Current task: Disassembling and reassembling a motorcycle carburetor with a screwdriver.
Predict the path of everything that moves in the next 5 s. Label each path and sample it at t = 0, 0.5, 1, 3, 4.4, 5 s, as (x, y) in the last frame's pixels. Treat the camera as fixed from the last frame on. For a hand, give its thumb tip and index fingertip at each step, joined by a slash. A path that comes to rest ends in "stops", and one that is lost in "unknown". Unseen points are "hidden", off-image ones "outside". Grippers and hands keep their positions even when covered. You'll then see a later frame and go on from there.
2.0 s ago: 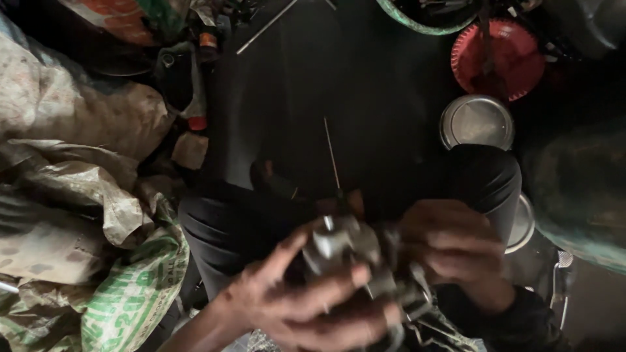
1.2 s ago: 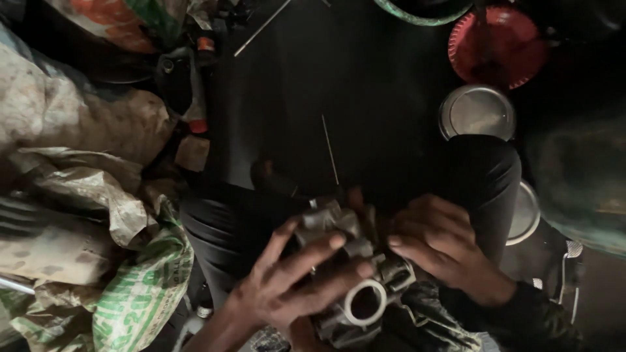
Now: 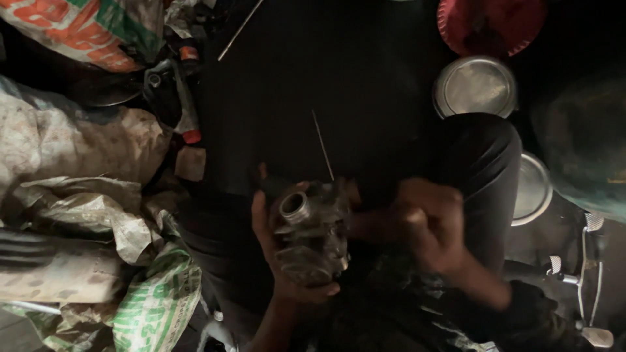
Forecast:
metal motorcycle carburetor: (313, 235) (326, 226) (382, 218) (352, 227) (371, 254) (383, 260)
left hand: (334, 290)/(257, 197) (368, 336)/(315, 224) (379, 250)/(346, 176) (371, 259)/(331, 198) (390, 293)/(368, 249) (397, 300)/(376, 260)
right hand: (399, 222)/(394, 214) (361, 236)/(358, 189) (409, 222)/(426, 182) unknown

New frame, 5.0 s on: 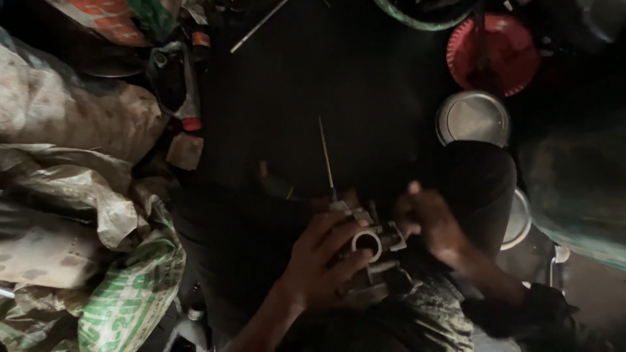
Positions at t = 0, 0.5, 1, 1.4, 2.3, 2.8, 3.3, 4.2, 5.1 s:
metal motorcycle carburetor: (370, 254) (367, 259) (368, 259) (366, 256) (367, 253) (376, 264) (373, 264) (366, 260) (296, 201)
left hand: (384, 291)/(370, 248) (369, 266)/(364, 262) (365, 271)/(361, 261) (364, 262)/(365, 257) (365, 267)/(362, 254) (355, 290)/(372, 248) (348, 282)/(366, 241) (374, 294)/(367, 250) (299, 211)/(296, 197)
right hand: (417, 198)/(403, 226) (401, 261)/(397, 228) (413, 258)/(396, 220) (416, 210)/(400, 232) (408, 258)/(395, 215) (427, 266)/(409, 230) (433, 254)/(413, 230) (399, 247)/(402, 234) unknown

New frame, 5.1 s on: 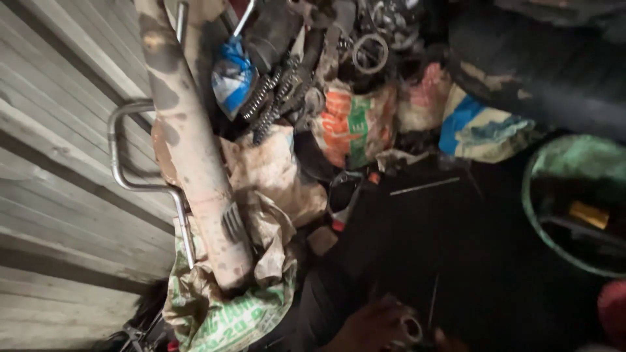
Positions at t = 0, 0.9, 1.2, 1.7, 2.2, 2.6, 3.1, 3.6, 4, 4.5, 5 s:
metal motorcycle carburetor: (403, 328) (401, 318) (385, 321) (409, 342) (410, 339) (408, 345) (409, 348) outside outside outside outside
left hand: (400, 338)/(404, 325) outside/(379, 294) outside/(363, 298) outside/(406, 305) (377, 316)/(407, 317) (396, 322)/(400, 314) (398, 338)/(399, 315) (391, 338)/(396, 318) (387, 333)/(395, 321) (388, 331)/(398, 323) (394, 343)/(403, 331)

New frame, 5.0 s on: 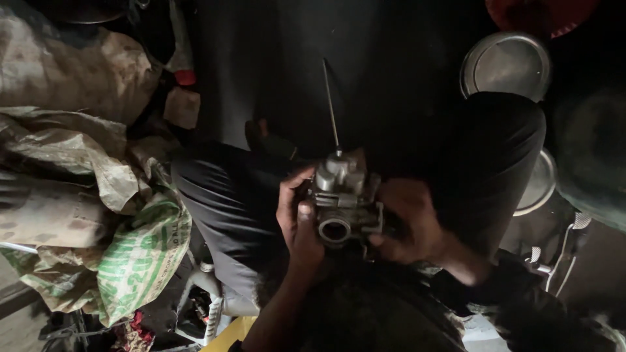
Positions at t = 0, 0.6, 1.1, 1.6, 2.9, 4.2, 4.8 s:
metal motorcycle carburetor: (343, 202) (343, 209) (359, 218) (360, 216) (321, 148) (312, 113) (310, 111)
left hand: (304, 206)/(313, 176) (309, 215)/(315, 182) (320, 225)/(327, 186) (320, 206)/(332, 186) (285, 122)/(304, 115) (285, 92)/(295, 87) (284, 92)/(298, 86)
right hand: (373, 240)/(375, 214) (367, 247)/(382, 203) (395, 254)/(394, 208) (427, 222)/(416, 216) (344, 166)/(362, 131) (329, 100)/(345, 120) (322, 112)/(337, 101)

